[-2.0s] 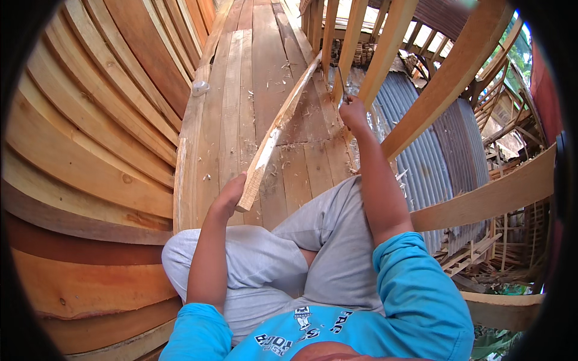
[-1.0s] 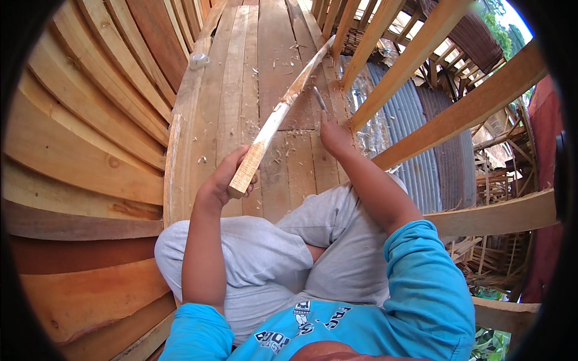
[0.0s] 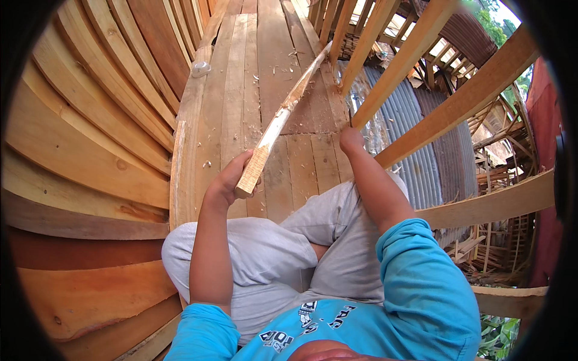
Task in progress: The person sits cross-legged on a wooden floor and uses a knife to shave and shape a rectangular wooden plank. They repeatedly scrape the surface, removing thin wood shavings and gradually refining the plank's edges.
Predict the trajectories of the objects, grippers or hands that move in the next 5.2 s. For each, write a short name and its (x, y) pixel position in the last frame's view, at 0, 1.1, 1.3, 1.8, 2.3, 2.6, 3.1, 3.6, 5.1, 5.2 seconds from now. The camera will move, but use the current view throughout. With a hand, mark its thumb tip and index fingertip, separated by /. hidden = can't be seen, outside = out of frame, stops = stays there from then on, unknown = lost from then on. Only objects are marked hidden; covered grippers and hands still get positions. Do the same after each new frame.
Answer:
long wooden plank: (284, 115) (291, 106) (288, 108) (288, 107) (287, 105) (283, 99) (288, 99) (283, 103) (286, 109) (283, 109)
knife with dark handle: (348, 125) (297, 89) (283, 86) (299, 87) (330, 82) (319, 84) (327, 81) (332, 86) (277, 124) (271, 124)
left hand: (251, 148)/(261, 162) (258, 146)/(270, 163) (257, 150)/(269, 168) (257, 148)/(271, 170) (252, 144)/(266, 168) (253, 145)/(260, 166) (252, 147)/(261, 166) (253, 145)/(260, 164) (255, 159)/(270, 166) (254, 160)/(269, 167)
right hand: (340, 139)/(341, 140) (307, 109)/(301, 91) (294, 101)/(291, 85) (321, 106)/(316, 93) (332, 98)/(331, 83) (321, 98)/(319, 83) (321, 88)/(326, 76) (330, 100)/(333, 95) (296, 120)/(302, 133) (293, 122)/(299, 137)

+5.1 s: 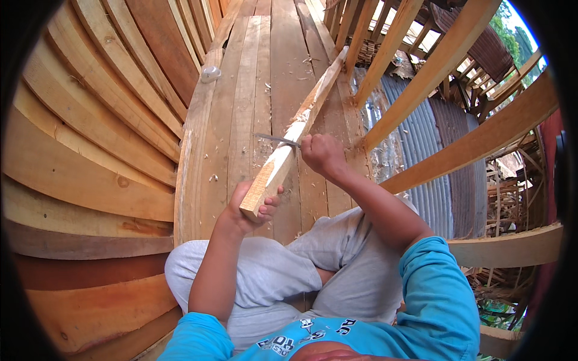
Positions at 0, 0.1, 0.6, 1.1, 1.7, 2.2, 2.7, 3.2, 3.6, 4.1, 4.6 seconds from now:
knife with dark handle: (287, 142) (280, 143) (281, 139) (300, 119) (265, 169) (291, 138) (273, 157) (280, 144) (292, 132) (291, 137) (278, 148)
left hand: (262, 181)/(278, 189) (261, 182)/(277, 191) (262, 181)/(278, 190) (266, 183)/(282, 193) (262, 175)/(276, 192) (264, 177)/(278, 189) (261, 178)/(274, 190) (261, 178)/(275, 191) (262, 177)/(278, 191) (259, 179)/(272, 190) (255, 180)/(261, 195)
right hand: (307, 139)/(313, 152) (304, 142)/(310, 157) (301, 138)/(309, 153) (319, 122)/(322, 136) (293, 157)/(304, 172) (312, 139)/(317, 151) (295, 153)/(305, 168) (306, 141)/(313, 156) (311, 132)/(319, 147) (309, 138)/(316, 153) (302, 145)/(310, 159)

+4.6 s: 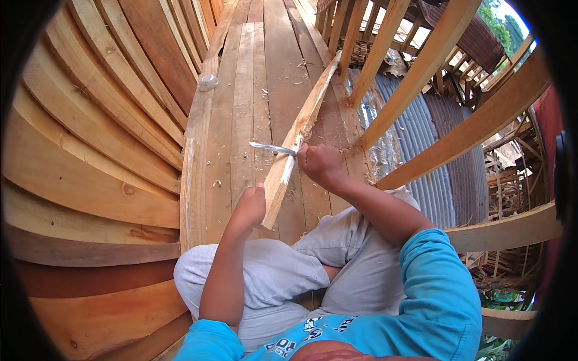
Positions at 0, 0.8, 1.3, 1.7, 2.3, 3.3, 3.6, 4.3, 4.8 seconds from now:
knife with dark handle: (282, 150) (294, 137) (287, 134) (295, 127) (319, 120) (298, 130) stops
left hand: (261, 181)/(267, 196) (262, 183)/(270, 197) (256, 179)/(266, 192) (263, 175)/(274, 187) (268, 185)/(280, 193) (262, 183)/(263, 201) (260, 183)/(260, 201) stops
right hand: (305, 145)/(313, 159) (308, 147)/(318, 158) (303, 141)/(310, 140) (306, 136)/(311, 138) (321, 127)/(321, 126) (304, 134)/(322, 144) (303, 131)/(319, 150) stops

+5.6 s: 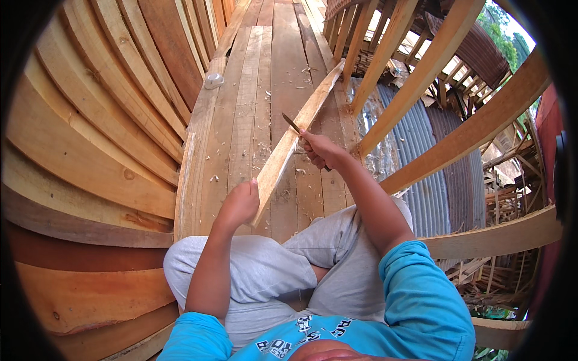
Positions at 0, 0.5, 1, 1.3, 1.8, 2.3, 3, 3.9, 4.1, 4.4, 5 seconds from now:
knife with dark handle: (297, 129) (298, 131) (298, 129) (296, 127) (297, 126) (301, 136) (348, 106) (292, 128) (290, 128) (298, 135) (375, 105)
right hand: (302, 130)/(310, 149) (300, 133)/(312, 150) (301, 131)/(313, 148) (303, 134)/(313, 141) (300, 131)/(311, 148) (304, 132)/(317, 144) (352, 110)/(350, 127) (294, 139)/(306, 146) (296, 132)/(307, 150) (298, 132)/(313, 149) (365, 108)/(364, 119)

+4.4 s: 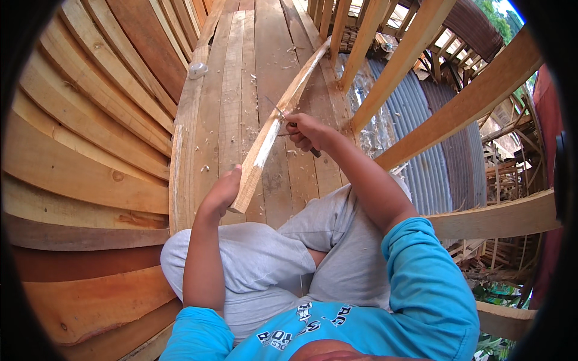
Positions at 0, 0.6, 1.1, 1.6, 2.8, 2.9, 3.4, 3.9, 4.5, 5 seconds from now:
knife with dark handle: (284, 116) (363, 79) (294, 96) (310, 89) (281, 110) (275, 112) (275, 114) (307, 96) (338, 103) (308, 157)
right hand: (283, 113)/(300, 129) (353, 82)/(353, 94) (301, 107)/(304, 115) (312, 101)/(313, 106) (279, 116)/(294, 130) (276, 121)/(293, 131) (280, 116)/(294, 135) (318, 99)/(337, 115) (343, 114)/(347, 113) (322, 155)/(325, 153)

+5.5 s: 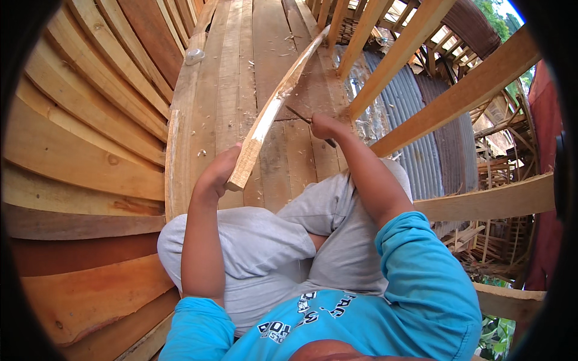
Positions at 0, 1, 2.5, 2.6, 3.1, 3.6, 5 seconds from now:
knife with dark handle: (305, 119) (256, 126) (253, 127) (283, 103) (280, 105) (273, 102) (275, 109)
right hand: (316, 126)/(319, 126) (282, 111)/(292, 130) (283, 110)/(295, 128) (292, 99)/(301, 117) (289, 99)/(299, 116) (284, 104)/(292, 121) (287, 105)/(293, 118)

